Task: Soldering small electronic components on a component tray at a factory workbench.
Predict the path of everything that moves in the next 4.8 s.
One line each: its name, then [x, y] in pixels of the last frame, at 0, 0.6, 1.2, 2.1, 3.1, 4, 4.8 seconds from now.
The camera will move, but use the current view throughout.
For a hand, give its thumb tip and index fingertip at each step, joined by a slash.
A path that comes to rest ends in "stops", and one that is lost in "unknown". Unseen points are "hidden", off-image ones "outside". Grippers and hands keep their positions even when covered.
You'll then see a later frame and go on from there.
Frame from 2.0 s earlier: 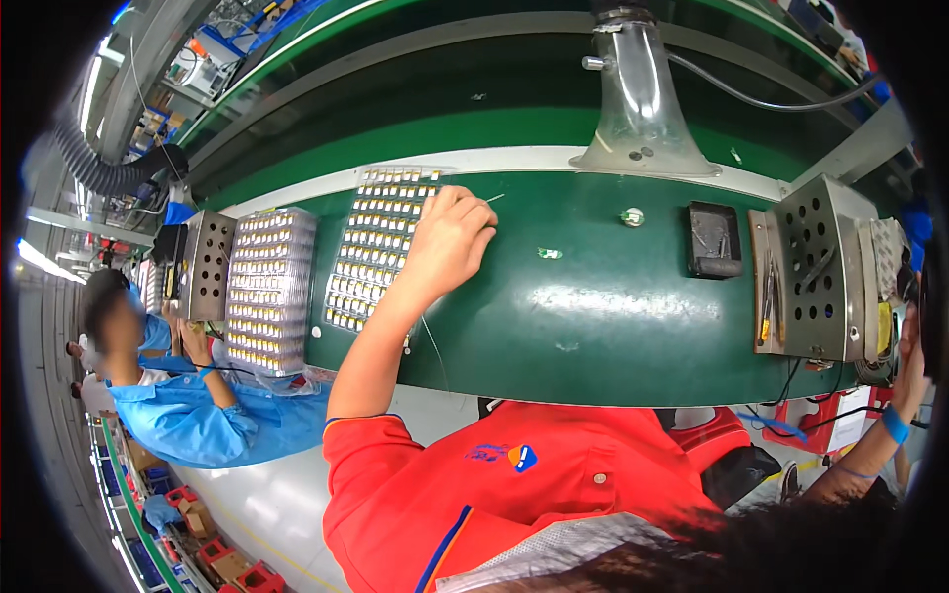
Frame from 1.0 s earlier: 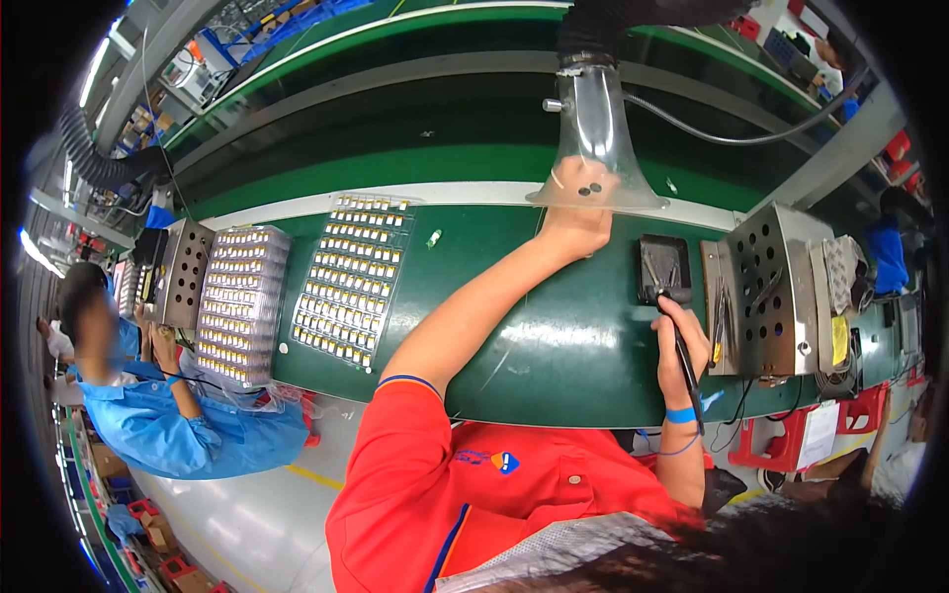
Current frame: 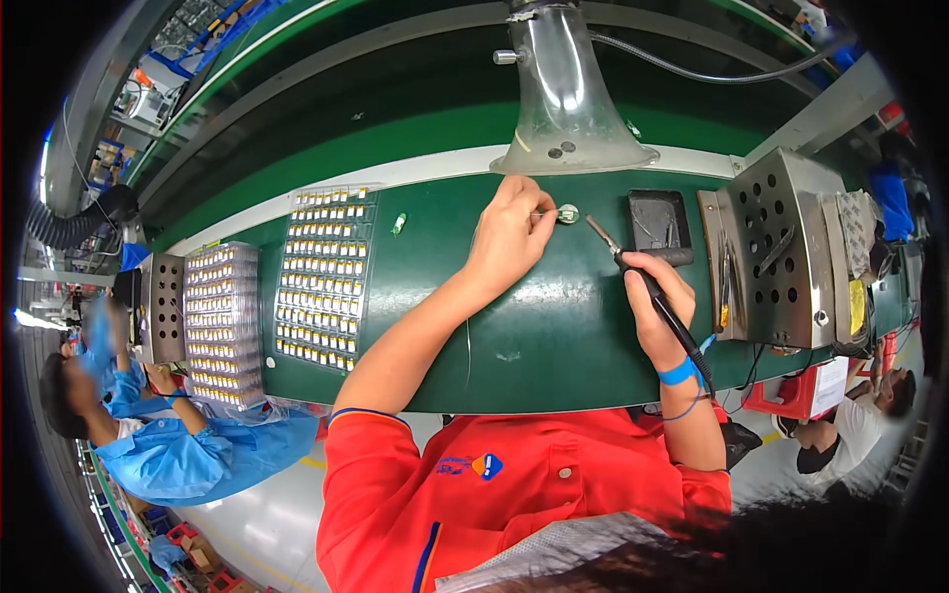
black soldering iron: [655, 296] [648, 295] [645, 295] [664, 244] [661, 242] [651, 233] [650, 237]
thin solder wire: [544, 212] [549, 218] [551, 214] [550, 171] [549, 171] [550, 166] [555, 159]
left hand: [551, 214]/[549, 208] [555, 219]/[553, 213] [557, 217]/[555, 212] [561, 171]/[558, 185] [560, 167]/[559, 169] [565, 167]/[560, 179] [567, 160]/[563, 163]
right hand: [630, 279]/[630, 259] [626, 274]/[625, 259] [621, 278]/[623, 255] [635, 213]/[631, 192] [638, 213]/[628, 194] [632, 213]/[627, 190] [632, 218]/[627, 197]

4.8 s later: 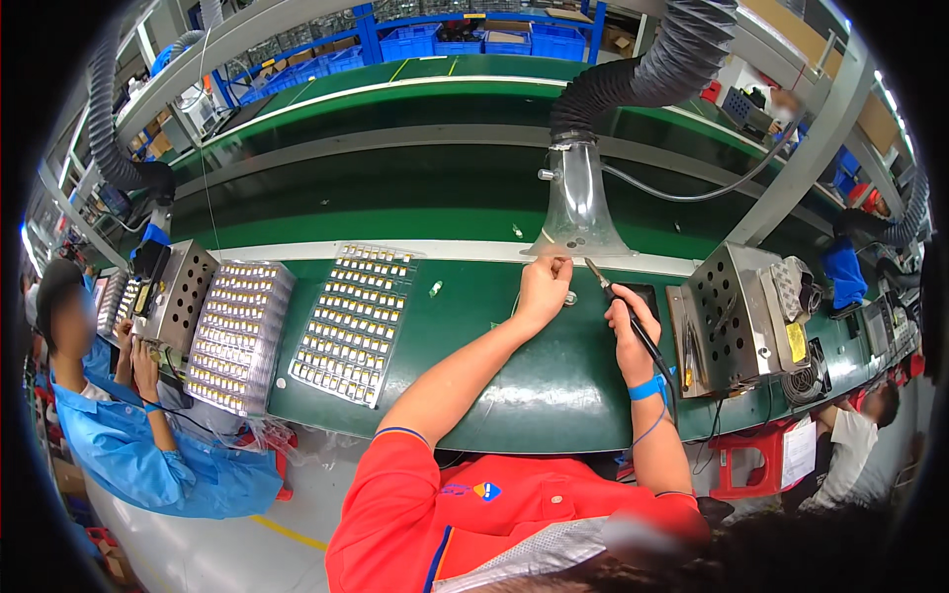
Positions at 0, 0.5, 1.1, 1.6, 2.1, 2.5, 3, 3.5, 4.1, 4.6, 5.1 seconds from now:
black soldering iron: [629, 316] [629, 315] [629, 315] [628, 315] [636, 321] [667, 383] [654, 322] [644, 293] [637, 302] [636, 303] [626, 291]
left hand: [568, 260]/[564, 263] [570, 262]/[566, 265] [569, 265]/[565, 264] [568, 263]/[566, 263] [567, 264]/[566, 265] [566, 271]/[565, 267] [556, 268]/[555, 263] [558, 259]/[556, 266] [556, 259]/[549, 267] [557, 260]/[550, 267] [549, 261]/[545, 260]

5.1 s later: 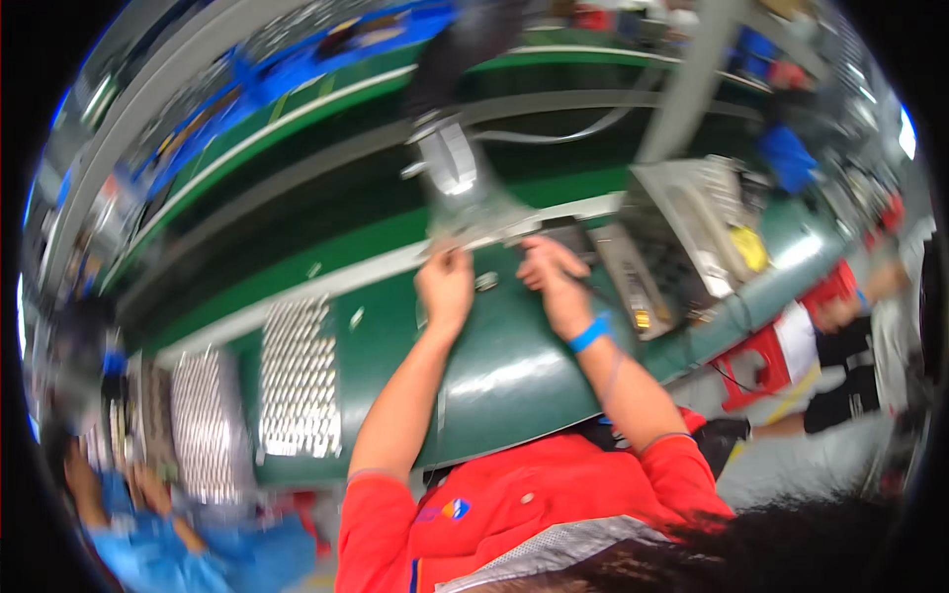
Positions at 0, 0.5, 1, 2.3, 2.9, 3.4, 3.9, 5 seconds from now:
thin solder wire: [451, 248] [433, 248] [436, 246] [452, 252] [454, 252] [453, 251] [454, 248] [344, 217]
left hand: [458, 250]/[455, 250] [441, 248]/[441, 246] [434, 247]/[436, 246] [462, 250]/[460, 248] [463, 251]/[460, 248] [462, 244]/[467, 251] [464, 245]/[467, 245] [384, 224]/[370, 214]
right hand: [535, 252]/[522, 245] [515, 252]/[503, 243] [513, 251]/[503, 242] [538, 251]/[524, 242] stops

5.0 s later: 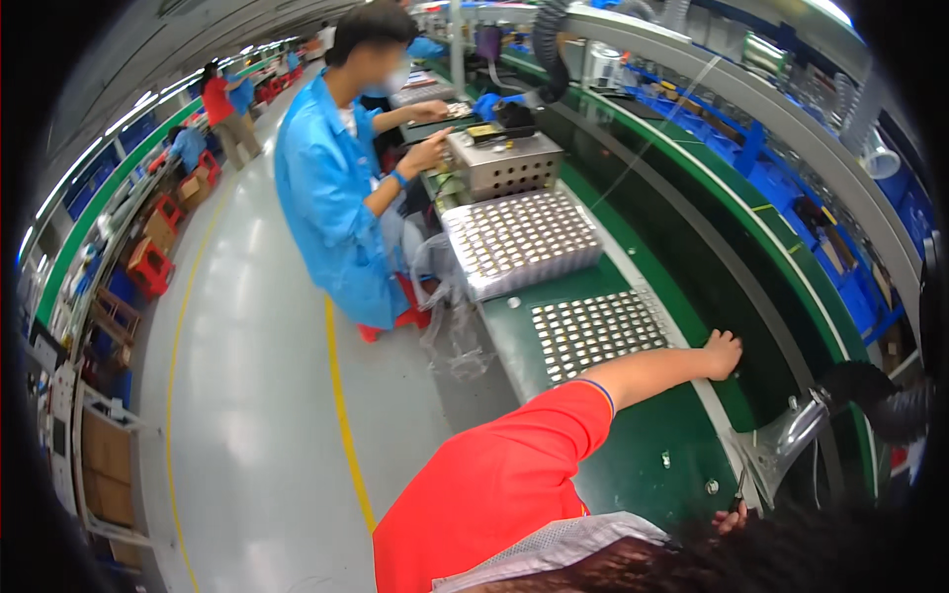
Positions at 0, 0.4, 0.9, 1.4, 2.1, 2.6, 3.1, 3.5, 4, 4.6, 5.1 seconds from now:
black soldering iron: [737, 504] [724, 525] [724, 531] [728, 531] [726, 533] [725, 533] [723, 533] [724, 532] [723, 533] [706, 577] outside
thin solder wire: [722, 332] [727, 339] [727, 344] [699, 435] [728, 458] [726, 458] [724, 458] [724, 458] [722, 460] [723, 462] [745, 484]
small green circuit board: hidden hidden [732, 344] [699, 431] [690, 409] stops
left hand: [724, 371]/[728, 355] [716, 355]/[719, 353] [717, 356]/[717, 359] [682, 439]/[689, 434] [719, 457]/[719, 455] [718, 456]/[719, 453] [716, 459]/[717, 454] [714, 455]/[716, 451] [712, 457]/[712, 453] [712, 458]/[714, 455] [717, 510]/[729, 501]

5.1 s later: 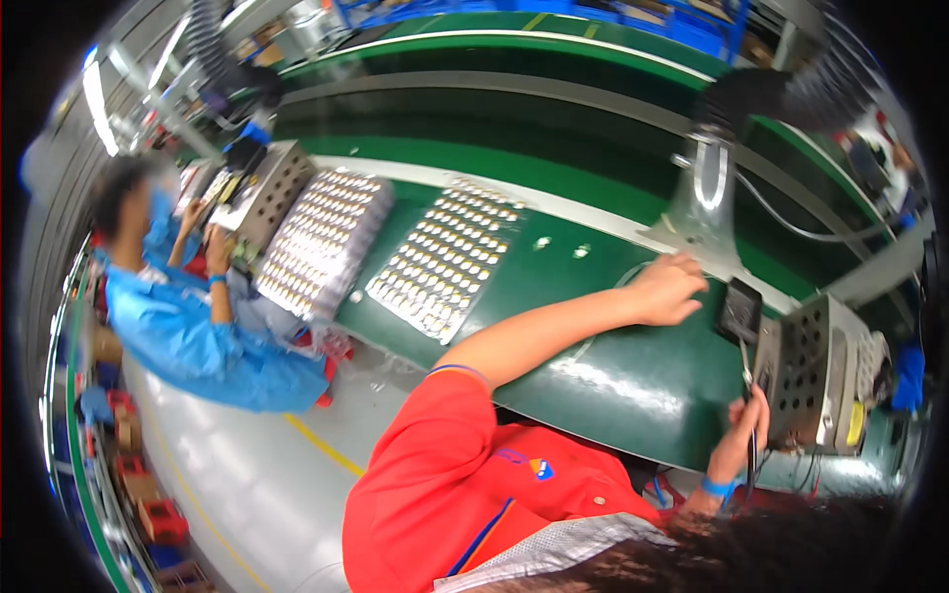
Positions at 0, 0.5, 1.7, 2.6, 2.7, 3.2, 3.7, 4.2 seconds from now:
black soldering iron: [750, 415] [745, 421] [735, 434] [748, 386] [745, 388] [785, 458] [896, 435] [897, 418]
thin solder wire: [701, 268] [697, 204] [705, 198] [656, 278] [626, 255] [607, 187] [588, 254] [597, 291]
small green circuit board: [747, 251] [747, 251] [747, 251] [747, 251] [747, 251] [605, 188] [586, 279] hidden
left hand: [695, 310]/[699, 294] [708, 240]/[716, 220] [709, 230]/[717, 179] [645, 290]/[645, 281] [617, 271]/[612, 267] [596, 194]/[599, 195] [571, 276]/[575, 270] [578, 305]/[580, 302]
right hand: [755, 401]/[751, 385] [750, 419]/[750, 402] [738, 420]/[735, 406] [746, 364]/[751, 349] [745, 367]/[748, 352] [789, 454]/[780, 440] [911, 419]/[896, 413] [857, 421]/[872, 420]

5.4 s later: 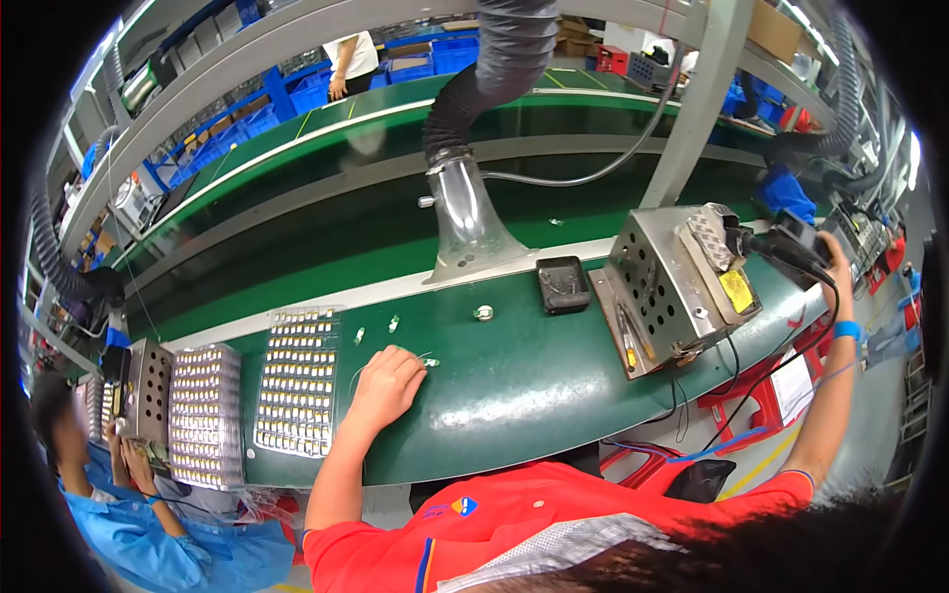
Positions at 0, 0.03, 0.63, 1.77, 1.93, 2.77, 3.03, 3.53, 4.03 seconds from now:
thin solder wire: [424, 356] [425, 356] [427, 369] [441, 380] [442, 365] [464, 309] [447, 327] [445, 338] [450, 344]
black square fan: [798, 237] [801, 234] [730, 153] [577, 252] [572, 266] [527, 307] hidden hidden hidden
left hand: [422, 375]/[419, 372] [422, 376]/[419, 373] [425, 385]/[422, 381] [436, 402]/[437, 393] [441, 395]/[441, 377] [524, 355]/[504, 307] [517, 356]/[504, 316] [519, 370]/[508, 335] [523, 370]/[511, 342]
right hand: [804, 267]/[812, 235] [810, 260]/[817, 226] [767, 172]/[749, 119] [628, 257]/[596, 225] [619, 273]/[592, 243] [577, 303]/[549, 272] [562, 310]/[536, 287] [565, 343]/[547, 327] [557, 338]/[565, 295]

